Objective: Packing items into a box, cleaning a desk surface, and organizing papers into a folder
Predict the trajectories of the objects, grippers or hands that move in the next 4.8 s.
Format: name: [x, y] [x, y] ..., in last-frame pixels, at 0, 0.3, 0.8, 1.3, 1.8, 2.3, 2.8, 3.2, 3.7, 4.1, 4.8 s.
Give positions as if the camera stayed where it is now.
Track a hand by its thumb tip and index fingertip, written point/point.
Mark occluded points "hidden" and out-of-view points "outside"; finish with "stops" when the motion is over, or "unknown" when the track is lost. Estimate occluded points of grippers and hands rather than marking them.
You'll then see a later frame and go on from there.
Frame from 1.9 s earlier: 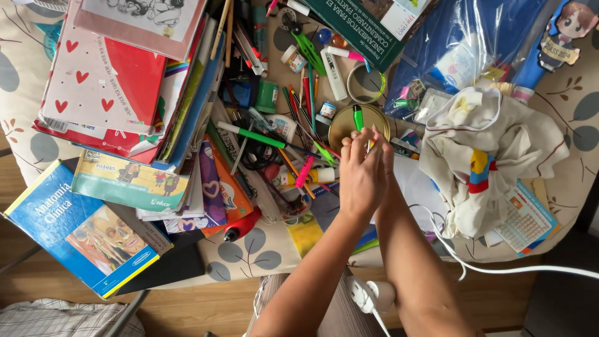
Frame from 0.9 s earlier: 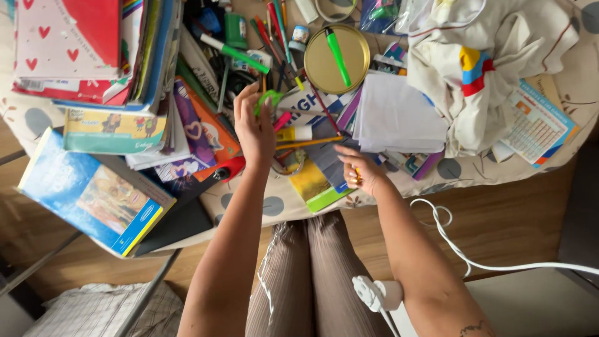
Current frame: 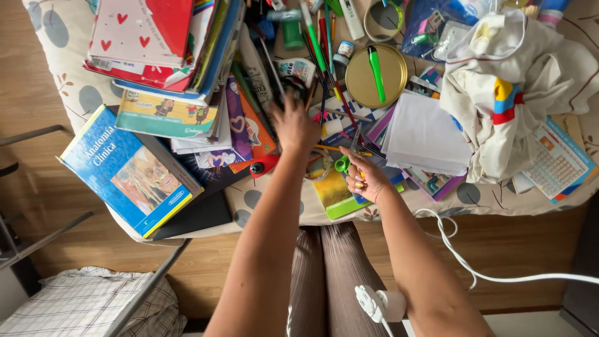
bunch of small colorful trinkets: [361, 175] [358, 158] [370, 128] [380, 72] [344, 61] [330, 39] [332, 45] [335, 48] [342, 55] [383, 64] [382, 70]
small green jar: [292, 34] [292, 34] [292, 34] [292, 34] [292, 34] [292, 34] [292, 34] [289, 33] [284, 33] [336, 89] [336, 89]
translucent hot glue stick: [271, 66] [329, 79] [366, 57] stops
left hand: [308, 128]/[302, 102] [330, 140]/[331, 121] [289, 64]/[280, 36] [266, 17]/outside [265, 6]/outside [270, 2]/outside [311, 20]/[310, 13] [304, 24]/[301, 15] [293, 49]/[275, 28] [323, 42]/[317, 33] [371, 51]/[366, 43]
right hand: [350, 154]/[340, 148] [347, 137]/[334, 133] [364, 103]/[348, 104] [372, 53]/[357, 57] [333, 38]/[319, 46] [330, 5]/[321, 24] [325, 12]/[315, 27] [335, 19]/[326, 33] [341, 25]/[337, 39] [383, 33]/[386, 56] [383, 43]/[378, 52]

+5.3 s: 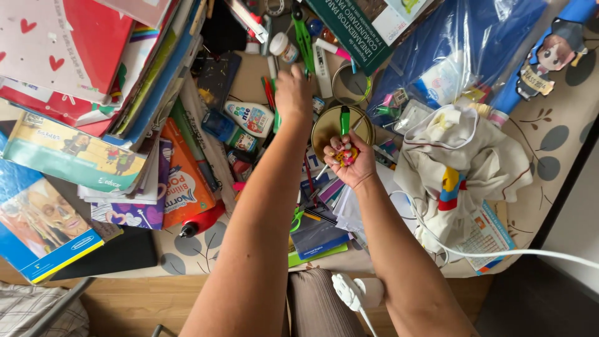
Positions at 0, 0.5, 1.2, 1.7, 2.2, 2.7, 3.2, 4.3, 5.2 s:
bunch of small colorful trinkets: [345, 155] [348, 150] [356, 166] [366, 137] [382, 163] [397, 217] [402, 269] hidden outside
dark green book: [360, 28] [360, 28] [360, 28] [353, 24] [362, 18] [372, 11] hidden hidden hidden
roll of tape: [351, 84] [351, 84] [351, 84] [351, 84] [351, 84] [323, 114] [297, 70] hidden hidden
left hand: [299, 79]/[294, 74] [284, 73]/[284, 58] [267, 77]/[282, 61] [352, 55]/[344, 56] [405, 39]/[387, 33] [341, 144]/[352, 114] [374, 231]/[369, 211] outside outside
right hand: [352, 128]/[347, 140] [355, 123]/[350, 143] [355, 141]/[351, 152] [365, 114]/[358, 125] [380, 136]/[377, 157] [393, 187]/[391, 208] [402, 237]/[398, 258] outside outside

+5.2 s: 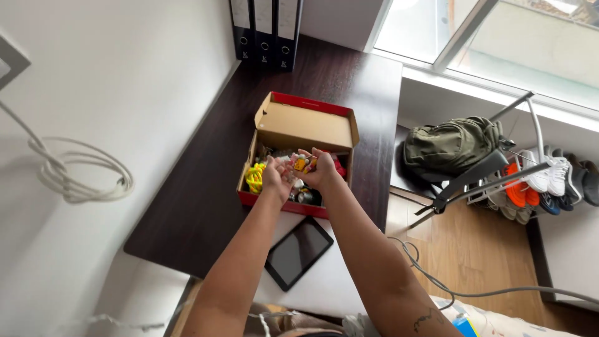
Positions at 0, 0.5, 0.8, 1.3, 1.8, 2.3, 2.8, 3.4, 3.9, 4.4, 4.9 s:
red Reebok shoebox: [298, 159] [298, 159] [298, 159] [298, 159] [306, 157] [295, 141] [294, 143] [294, 143] [294, 143] [306, 160] [309, 172]
black tablet: [299, 253] [299, 253] [299, 253] [299, 253] [299, 253] [299, 253] [296, 259] [319, 184] [291, 156] stops
bunch of small colorful trinkets: [298, 164] [294, 147] [278, 137] [267, 142] [267, 142] [267, 142] [267, 142] [267, 142] hidden hidden hidden
left hand: [270, 154]/[280, 157] [266, 139]/[267, 136] [286, 148]/[284, 138] [272, 150]/[279, 145] [265, 120]/[256, 122] [256, 97]/[249, 80] [289, 255]/[290, 234] [281, 177]/[280, 178] [293, 176]/[294, 156] [272, 126]/[262, 119] [261, 122]/[264, 117]
right hand: [311, 148]/[298, 149] [303, 140]/[293, 139] [301, 136]/[291, 138] [296, 138]/[295, 134] [356, 146]/[367, 144] [344, 199]/[371, 187] [296, 253]/[329, 233] [350, 172]/[351, 180] [300, 163]/[321, 149] [345, 146]/[368, 141] [364, 151]/[364, 147]

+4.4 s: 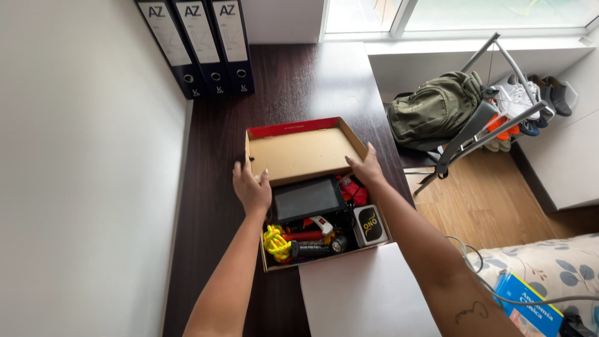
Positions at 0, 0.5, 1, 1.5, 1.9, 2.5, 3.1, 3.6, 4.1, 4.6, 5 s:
red Reebok shoebox: [314, 192] [323, 205] [312, 211] [302, 203] stops
left hand: [264, 171]/[249, 166] [261, 183]/[263, 178] [264, 273]/[285, 249] [405, 283]/[415, 246] outside outside outside outside outside outside outside
right hand: [346, 160]/[366, 144] [375, 164]/[374, 160] [392, 235]/[377, 223] [430, 279]/[420, 257] outside outside outside outside outside outside outside/[483, 323]

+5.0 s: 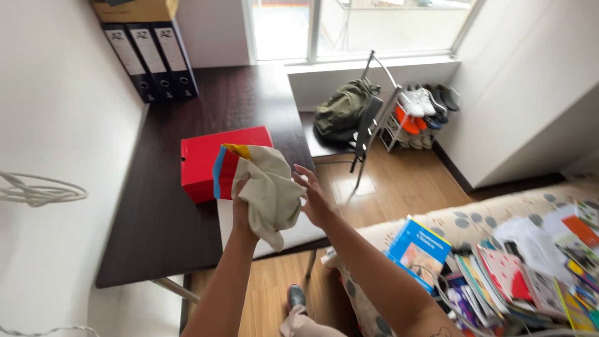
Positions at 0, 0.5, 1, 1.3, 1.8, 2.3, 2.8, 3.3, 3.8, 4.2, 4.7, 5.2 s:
red Reebok shoebox: [215, 161] [215, 161] [239, 173] [237, 175] [237, 172] [237, 170] [230, 161] [248, 122] [251, 85] [247, 69] [243, 67] [237, 66]
white cloth with colored stripes: [262, 190] [264, 128] [181, 162] [274, 152] [242, 149] [183, 149] [244, 167] [261, 120] [262, 79] [269, 62] [271, 65] [264, 65]
left hand: [259, 177]/[262, 177] [228, 151]/[220, 144] [159, 161]/[171, 171] [188, 164]/[180, 166] [202, 157]/[187, 153] [199, 157]/[180, 154] [222, 185]/[208, 158] [238, 139]/[234, 116] [244, 100]/[242, 83] [242, 81]/[238, 68] [234, 78]/[215, 66] [228, 81]/[211, 69]
right hand: [292, 176]/[295, 169] [264, 127]/[267, 115] [184, 173]/[183, 159] [258, 155]/[264, 146] [237, 140]/[244, 139] [181, 144]/[184, 144] [237, 191]/[232, 160] [254, 137]/[251, 116] [259, 96]/[256, 77] [262, 76]/[270, 60] [264, 75]/[275, 63] [261, 73]/[270, 63]

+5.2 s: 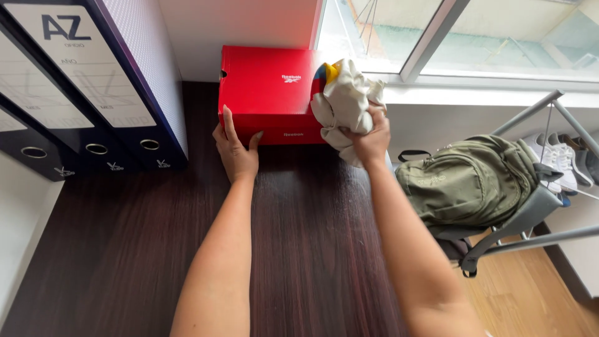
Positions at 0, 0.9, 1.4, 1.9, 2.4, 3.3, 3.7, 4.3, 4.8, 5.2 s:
red Reebok shoebox: [281, 95] [297, 107] [297, 107] [297, 107] [297, 107] [297, 107] [297, 107] hidden hidden hidden
white cloth with colored stripes: [346, 105] [35, 299] [395, 291] outside [422, 322] outside outside outside outside outside
left hand: [260, 133]/[223, 109] outside outside outside outside outside outside outside outside unknown
right hand: [341, 129]/[364, 106] outside/[34, 293] [376, 298]/[384, 275] outside [412, 336]/[401, 292] outside outside outside outside outside

